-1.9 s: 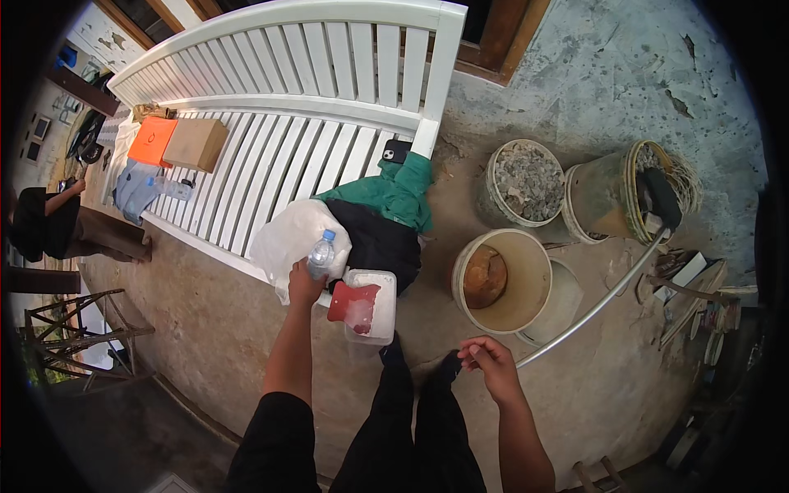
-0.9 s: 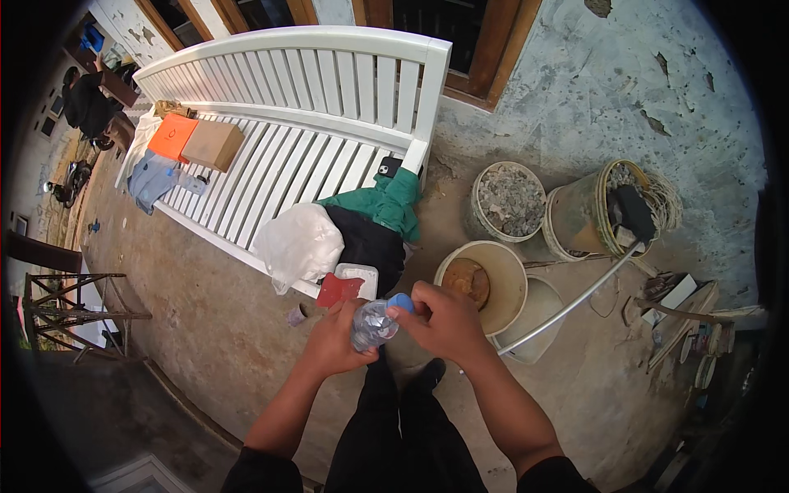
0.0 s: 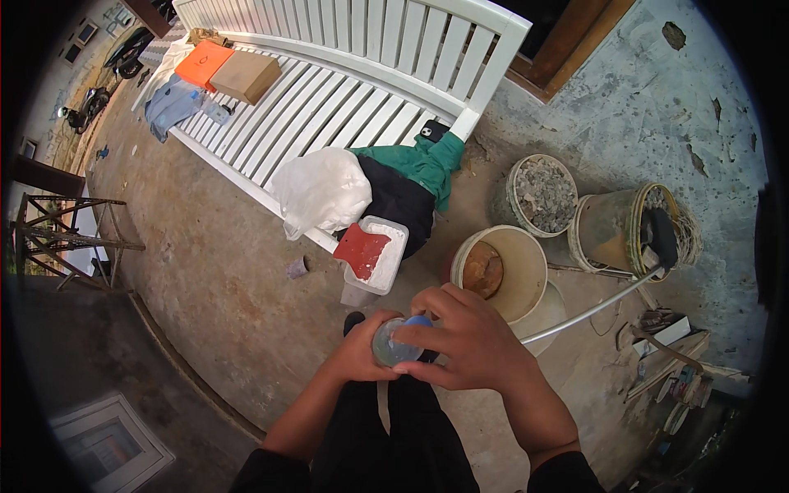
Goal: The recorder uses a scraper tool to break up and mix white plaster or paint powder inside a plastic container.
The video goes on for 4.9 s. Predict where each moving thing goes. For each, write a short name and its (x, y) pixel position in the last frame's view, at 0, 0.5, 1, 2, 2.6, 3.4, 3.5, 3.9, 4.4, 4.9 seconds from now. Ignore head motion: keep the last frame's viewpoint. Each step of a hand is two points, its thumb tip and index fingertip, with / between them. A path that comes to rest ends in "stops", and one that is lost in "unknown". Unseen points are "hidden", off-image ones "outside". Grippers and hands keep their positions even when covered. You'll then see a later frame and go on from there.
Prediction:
clear plastic water bottle: (397, 341) (365, 318) (354, 299) (357, 297) stops
blue bottle cap: (418, 328) (385, 286) (409, 275) (421, 286) (417, 285) (418, 290) (418, 290) (418, 292) stops
left hand: (404, 371)/(401, 320) (373, 342)/(363, 300) (360, 320)/(348, 287) stops
right hand: (410, 356)/(405, 336) (377, 301)/(369, 286) (404, 267)/(400, 264) (418, 276)/(413, 274) (414, 275)/(409, 275) (414, 280)/(409, 281) (414, 280)/(410, 281) (414, 281)/(410, 282) stops

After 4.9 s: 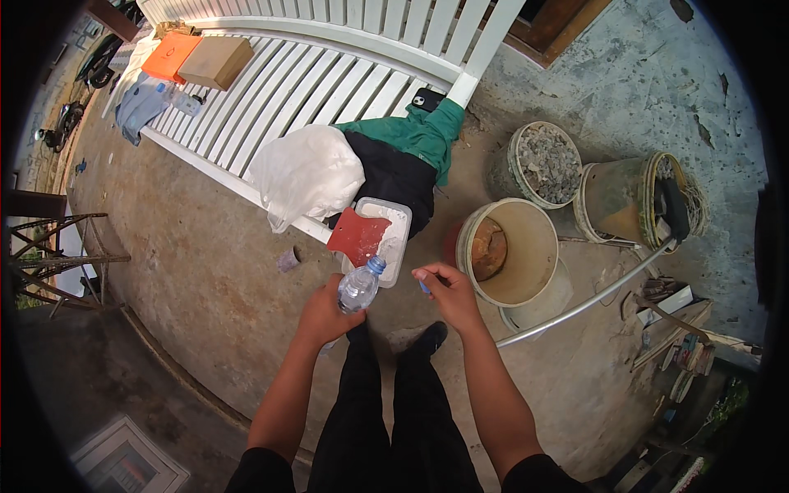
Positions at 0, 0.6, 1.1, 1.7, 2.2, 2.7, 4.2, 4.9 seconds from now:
clear plastic water bottle: (359, 286) (359, 286) (359, 288) (358, 287) (358, 287) (361, 294) (311, 216) (231, 128)
blue bottle cap: (424, 287) (423, 288) (424, 289) (422, 290) (421, 289) (408, 276) (323, 196) (219, 116)
right hand: (420, 274)/(414, 276) (419, 274)/(414, 276) (420, 276)/(415, 276) (417, 278)/(411, 280) (419, 277)/(411, 277) (410, 291)/(406, 263) (358, 201)/(394, 211) (281, 161)/(288, 160)

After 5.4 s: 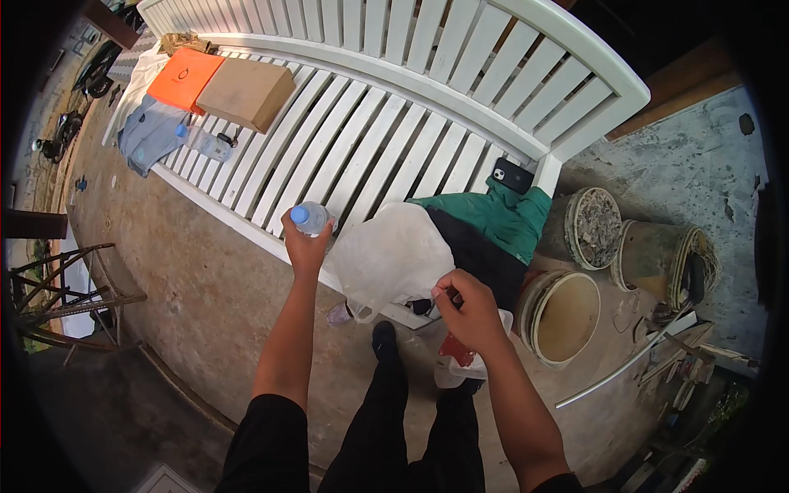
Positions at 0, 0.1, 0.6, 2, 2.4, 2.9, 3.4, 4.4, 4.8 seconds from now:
red plastic scraper: (456, 349) (456, 349) (456, 349) (505, 340) (502, 336) (490, 337) (486, 338) (499, 340) (492, 348)
left hand: (333, 221)/(298, 209) (332, 223)/(296, 210) (344, 317)/(328, 302) (444, 364)/(443, 352) stops
right hand: (437, 292)/(442, 291) (435, 294)/(441, 292) (478, 309)/(478, 302) (514, 336)/(522, 333) (512, 335)/(519, 334) (498, 334)/(506, 333) (496, 337)/(499, 335) (508, 340)/(515, 338) (498, 349)/(505, 347)

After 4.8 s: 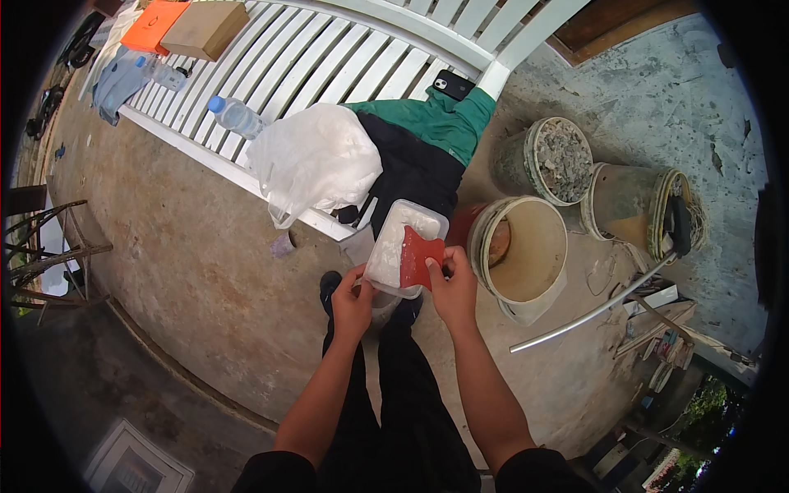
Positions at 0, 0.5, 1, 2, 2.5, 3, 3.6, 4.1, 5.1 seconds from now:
red plastic scraper: (420, 258) (415, 253) (439, 248) (419, 252) (421, 249) (426, 257) (447, 261) (444, 259) (420, 248)
right hand: (429, 261)/(438, 259) (426, 254)/(433, 255) (450, 249)/(458, 249) (431, 256)/(436, 257) (437, 253)/(445, 255) (442, 260)/(451, 264) (461, 263)/(469, 266) (458, 262)/(464, 264) (434, 254)/(443, 255)

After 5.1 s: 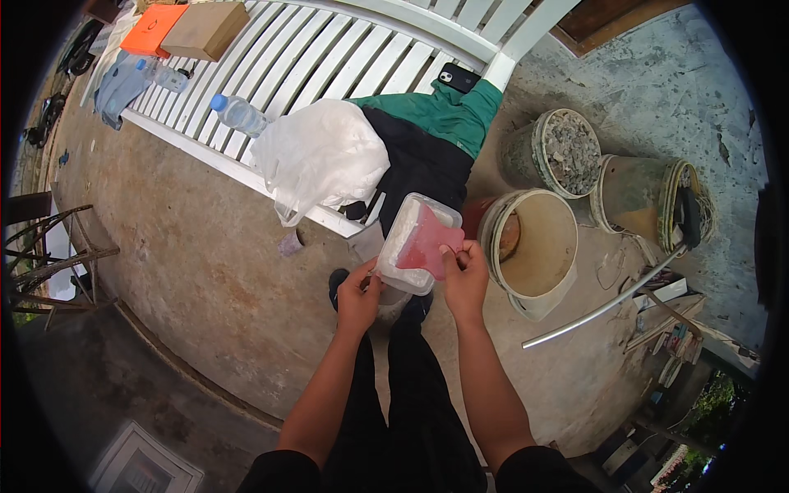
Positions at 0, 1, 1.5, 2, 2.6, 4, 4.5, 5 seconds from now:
red plastic scraper: (429, 243) (438, 250) (436, 257) (443, 254) (447, 253) (420, 200) (346, 126) (361, 133)
left hand: (377, 275)/(378, 258) (377, 273)/(378, 258) (377, 274)/(378, 259) (378, 273)/(378, 260) (378, 275)/(377, 258) (282, 165)/(285, 146) (302, 121)/(308, 106) (310, 176)/(304, 179)
right hand: (443, 249)/(452, 250) (454, 255)/(461, 257) (451, 258)/(458, 259) (451, 265)/(461, 266) (457, 268)/(469, 266) (452, 210)/(457, 212) (363, 123)/(367, 127) (375, 130)/(383, 126)

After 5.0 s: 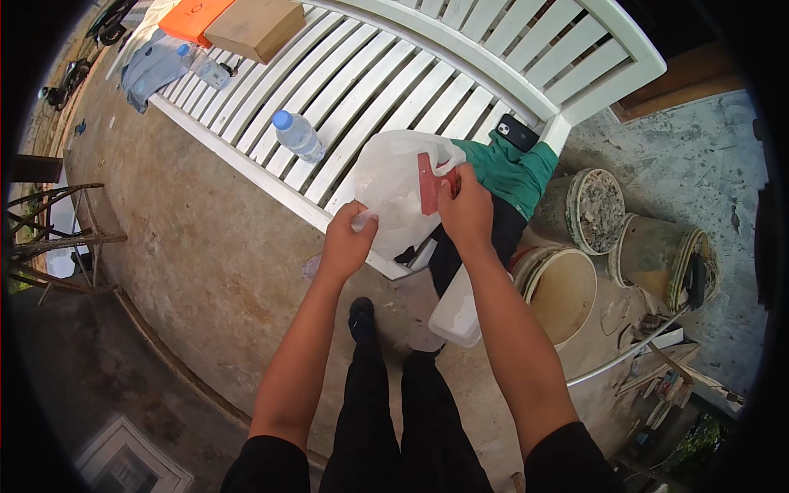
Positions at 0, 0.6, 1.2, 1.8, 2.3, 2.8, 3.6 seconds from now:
red plastic scraper: (434, 184) (400, 200) (434, 185) (413, 191) (415, 204) (427, 203) (434, 204)
left hand: (374, 217)/(366, 219) (376, 236)/(369, 249) (383, 250)/(376, 261) (356, 213)/(353, 196) (364, 220)/(369, 198) (354, 227)/(357, 189) (378, 234)/(388, 197)
right hand: (448, 183)/(457, 180) (417, 199)/(416, 195) (439, 178)/(449, 178) (421, 179)/(427, 181) (412, 187)/(415, 182) (442, 184)/(444, 182) (446, 195)/(445, 197)

